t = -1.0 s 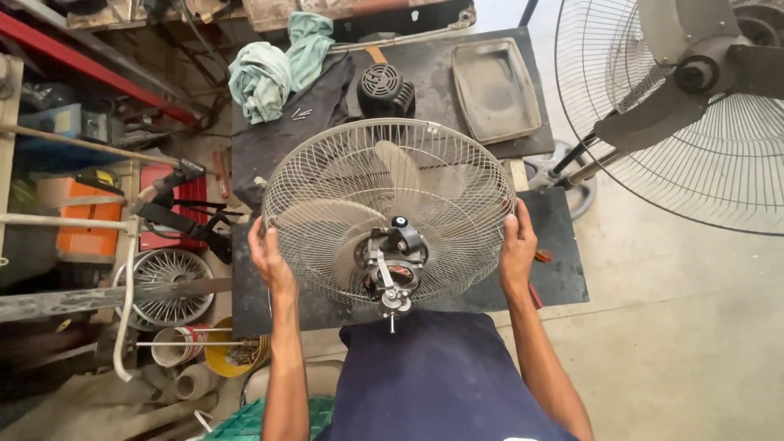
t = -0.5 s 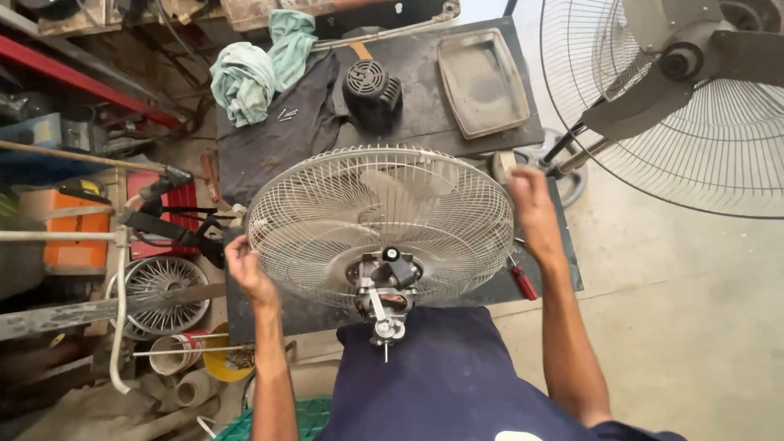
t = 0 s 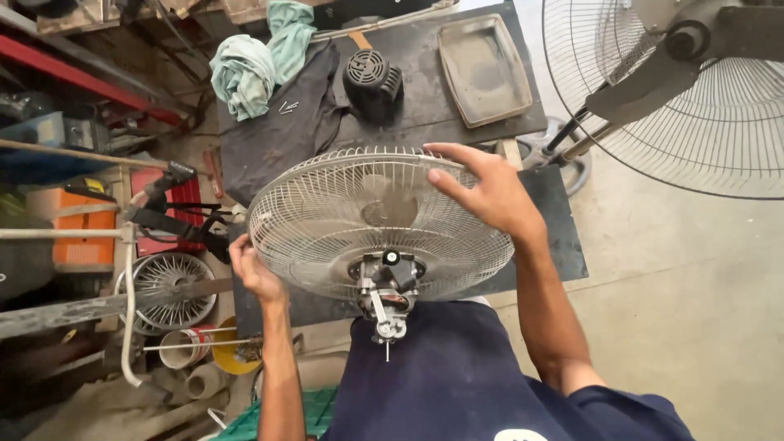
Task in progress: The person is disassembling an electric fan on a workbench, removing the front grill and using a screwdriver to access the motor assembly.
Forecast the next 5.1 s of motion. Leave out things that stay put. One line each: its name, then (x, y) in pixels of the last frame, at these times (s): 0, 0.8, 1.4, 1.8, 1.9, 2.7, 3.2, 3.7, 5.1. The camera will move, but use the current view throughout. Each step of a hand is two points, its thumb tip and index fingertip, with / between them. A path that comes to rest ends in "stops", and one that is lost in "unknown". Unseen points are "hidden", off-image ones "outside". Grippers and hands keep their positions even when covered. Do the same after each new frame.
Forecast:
fan head with rear wire grill, blades and motor: (382, 239) (381, 252) (375, 250) (370, 247) (372, 246) (382, 249) (395, 253) (377, 253) (357, 272)
round white wire front grill: (381, 214) (384, 226) (377, 223) (371, 221) (372, 219) (377, 220) (384, 212) (370, 190) (371, 188)
left hand: (248, 253)/(247, 240) (361, 159)/(374, 168) (355, 157)/(366, 164) (350, 153)/(361, 154) (356, 155)/(367, 151) (368, 150)/(367, 152) (348, 130)/(352, 132) (345, 95)/(350, 96) (188, 327)/(228, 315)
right hand: (425, 176)/(422, 151) (471, 200)/(496, 206) (416, 238)/(457, 252) (426, 208)/(428, 185) (413, 207)/(422, 173) (424, 206)/(432, 175) (426, 207)/(433, 177) (431, 219)/(436, 190) (502, 209)/(472, 232)

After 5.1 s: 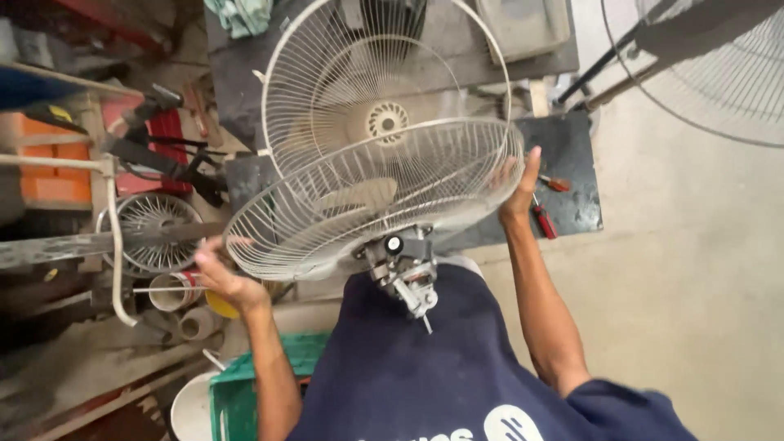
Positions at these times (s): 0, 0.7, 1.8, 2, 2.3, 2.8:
fan head with rear wire grill, blades and motor: (380, 211) (369, 178) (376, 130) (357, 152) (353, 174) (348, 177)
left hand: (195, 262)/(238, 251) (182, 241)/(216, 250) (224, 154)/(243, 164) (228, 215)/(251, 227) (229, 251)/(241, 247) (186, 207)/(209, 204)
right hand: (537, 151)/(500, 175) (553, 137)/(533, 125) (527, 127)/(508, 136) (504, 110)/(489, 127) (493, 101)/(485, 130) (489, 102)/(499, 137)

